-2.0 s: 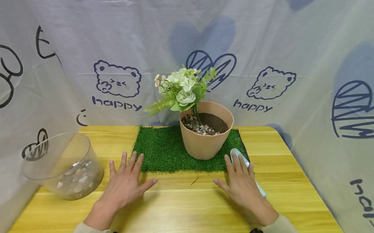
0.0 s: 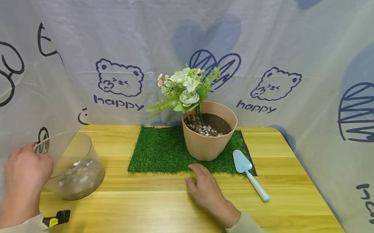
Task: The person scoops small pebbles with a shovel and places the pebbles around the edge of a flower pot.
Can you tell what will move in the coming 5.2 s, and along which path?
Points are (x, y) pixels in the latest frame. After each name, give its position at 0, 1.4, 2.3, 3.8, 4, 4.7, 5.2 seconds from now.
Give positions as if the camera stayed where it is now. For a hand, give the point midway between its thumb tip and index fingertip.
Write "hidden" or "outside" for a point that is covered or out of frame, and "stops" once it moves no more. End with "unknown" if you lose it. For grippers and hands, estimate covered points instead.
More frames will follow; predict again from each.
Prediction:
clear plastic tub of pebbles: (70, 166) hidden (119, 176) (168, 180) (172, 181) (186, 179) (185, 179)
right hand: (187, 169) (191, 165) (183, 161) (187, 165) (190, 163) (199, 161) (200, 162)

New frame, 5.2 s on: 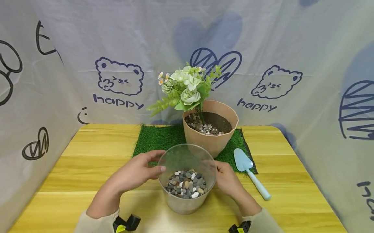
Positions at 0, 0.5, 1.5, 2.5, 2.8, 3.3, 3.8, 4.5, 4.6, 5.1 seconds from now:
right hand: (201, 161) (202, 161) (202, 161) (202, 162) (203, 162) (205, 164) (218, 167) (249, 174) (252, 175) (254, 183)

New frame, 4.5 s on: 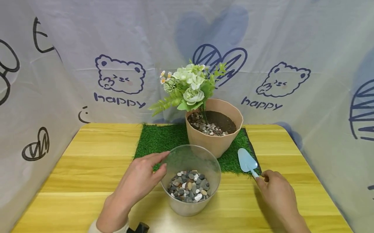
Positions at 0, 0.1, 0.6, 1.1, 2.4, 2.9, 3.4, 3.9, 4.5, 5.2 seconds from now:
small light blue shovel: (252, 171) (252, 171) (252, 170) (253, 171) (254, 160) (259, 156) (204, 163) (200, 165) (195, 166) (199, 172)
right hand: (254, 175) (257, 176) (258, 184) (260, 184) (258, 155) (276, 152) (219, 159) (205, 164) (200, 166) (207, 170)

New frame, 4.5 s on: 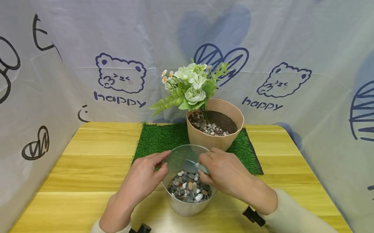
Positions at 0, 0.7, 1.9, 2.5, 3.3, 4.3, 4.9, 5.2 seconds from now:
small light blue shovel: (197, 166) (202, 173) (198, 181) (197, 184) (196, 182) (202, 184) (205, 181) (207, 183)
right hand: (202, 166) (208, 170) (202, 171) (203, 176) (205, 174) (213, 174) (217, 172) (218, 173)

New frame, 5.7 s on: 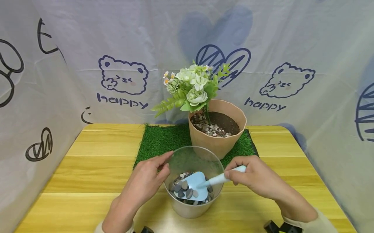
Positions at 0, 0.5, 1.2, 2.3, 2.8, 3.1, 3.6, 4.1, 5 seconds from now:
small light blue shovel: (209, 183) (228, 151) (240, 109) (238, 108) (236, 109) (245, 109) (233, 139) (206, 165) (199, 166)
right hand: (224, 173) (246, 147) (246, 107) (241, 107) (242, 108) (253, 107) (249, 135) (211, 162) (205, 167)

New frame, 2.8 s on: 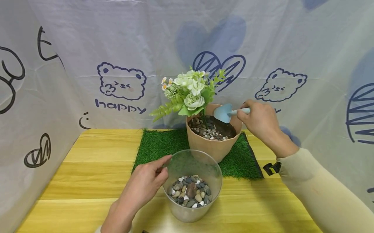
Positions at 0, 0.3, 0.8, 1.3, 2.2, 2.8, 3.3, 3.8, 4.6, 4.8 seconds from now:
small light blue shovel: (233, 113) (241, 113) (230, 142) (204, 168) (197, 168) (196, 167) (194, 172) (194, 174) (192, 174) (188, 174)
right hand: (238, 112) (248, 110) (245, 138) (209, 165) (203, 169) (202, 168) (199, 171) (198, 172) (195, 171) (193, 170)

